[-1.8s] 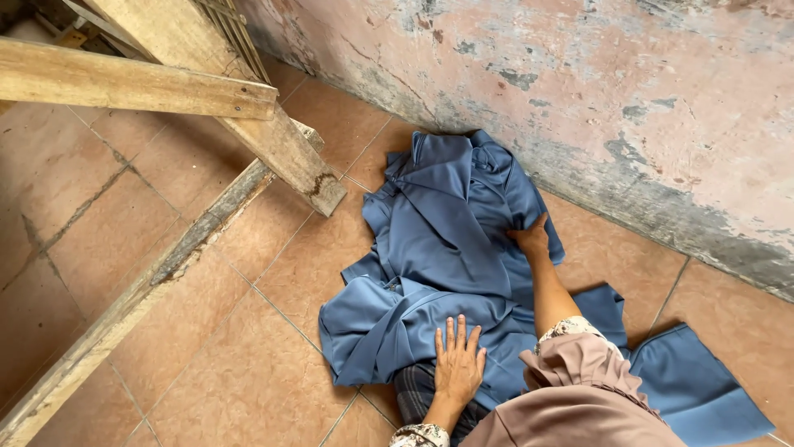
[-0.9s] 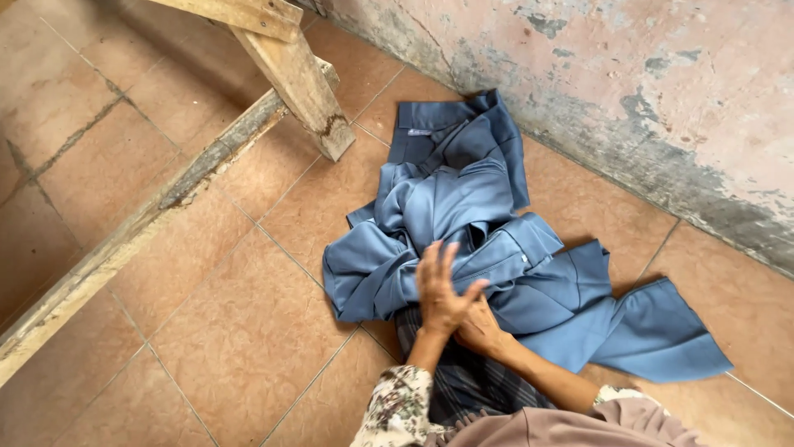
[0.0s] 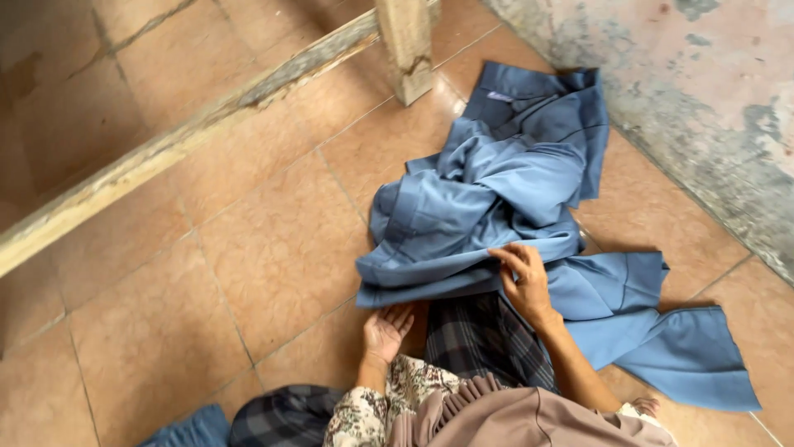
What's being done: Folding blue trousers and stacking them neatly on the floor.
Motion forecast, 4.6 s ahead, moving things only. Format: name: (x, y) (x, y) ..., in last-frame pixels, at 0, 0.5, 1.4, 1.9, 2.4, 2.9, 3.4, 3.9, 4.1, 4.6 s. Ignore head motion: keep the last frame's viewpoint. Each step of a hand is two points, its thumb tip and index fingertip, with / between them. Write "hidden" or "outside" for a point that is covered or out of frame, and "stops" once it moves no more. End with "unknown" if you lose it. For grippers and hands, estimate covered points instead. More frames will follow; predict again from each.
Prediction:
blue trousers: (447, 242) (440, 243) (350, 225) (209, 264) (297, 298) (309, 292) (251, 334) (251, 324) (252, 324) (259, 326)
left hand: (375, 303)/(385, 301) (382, 260)/(405, 276) (195, 266)/(215, 263) (39, 372)/(70, 350) (274, 349)/(280, 372) (249, 357)/(257, 368) (248, 365)/(229, 362) (296, 360)/(288, 346) (296, 359)/(287, 349) (295, 369)/(290, 367)
right hand: (501, 265)/(487, 250) (454, 283)/(435, 280) (486, 233)/(483, 226) (341, 216)/(324, 219) (353, 323)/(338, 322) (382, 291)/(378, 285) (373, 268)/(365, 259) (362, 252)/(363, 238) (386, 283)/(386, 267) (414, 286)/(418, 273)

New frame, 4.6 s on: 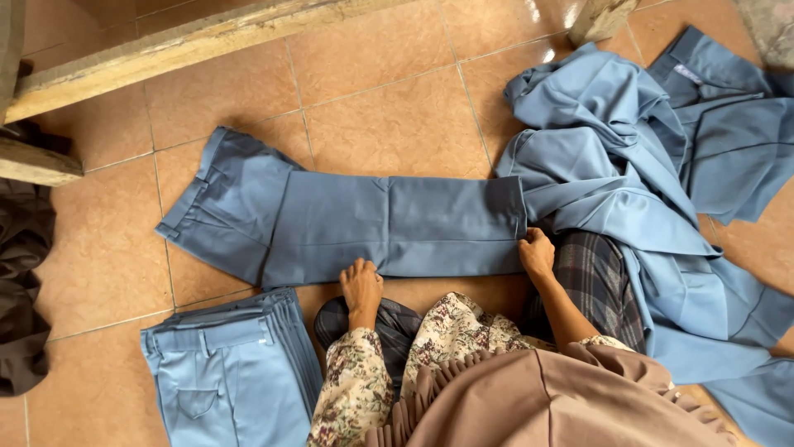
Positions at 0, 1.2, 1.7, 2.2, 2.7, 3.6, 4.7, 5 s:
blue trousers: (354, 223) (407, 247) (368, 241) (367, 244) (363, 244) (421, 245) stops
left hand: (375, 276)/(372, 273) (496, 325)/(488, 287) (469, 333)/(465, 329) (373, 268)/(358, 253) (362, 292)/(358, 262) (483, 316)/(476, 312) (359, 278)/(335, 270) (371, 283)/(348, 280)
right hand: (520, 241)/(524, 231) (555, 231)/(556, 210) (452, 247)/(459, 229) (497, 281)/(506, 265) (480, 281)/(493, 261) (410, 260)/(419, 225) (455, 311)/(452, 276) (450, 314)/(453, 271)

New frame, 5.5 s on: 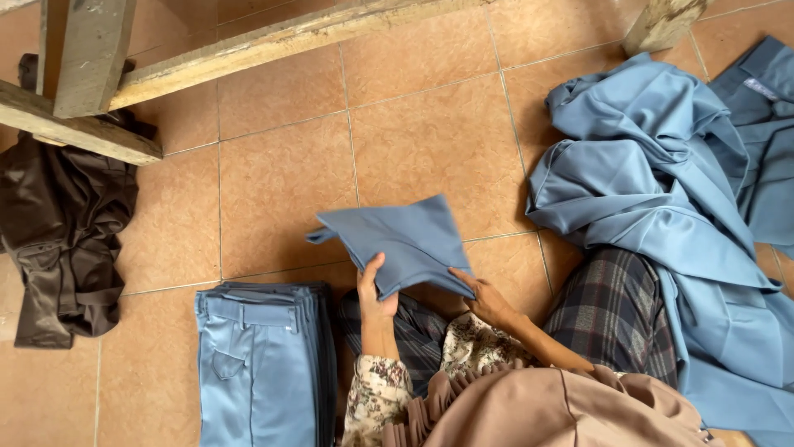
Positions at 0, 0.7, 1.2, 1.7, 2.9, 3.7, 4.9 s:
blue trousers: (399, 245) (450, 223) (447, 226) (449, 225) (442, 223) (436, 221) (273, 301)
left hand: (384, 254)/(373, 243) (470, 277)/(471, 299) (454, 282)/(432, 281) (450, 277)/(432, 280) (445, 285)/(436, 291) (443, 279)/(435, 285) (238, 380)/(239, 369)
right hand: (465, 302)/(456, 278) (491, 279)/(494, 270) (499, 241)/(512, 228) (514, 211)/(523, 214) (406, 217)/(415, 195) (489, 207)/(491, 196) (310, 225)/(308, 213)

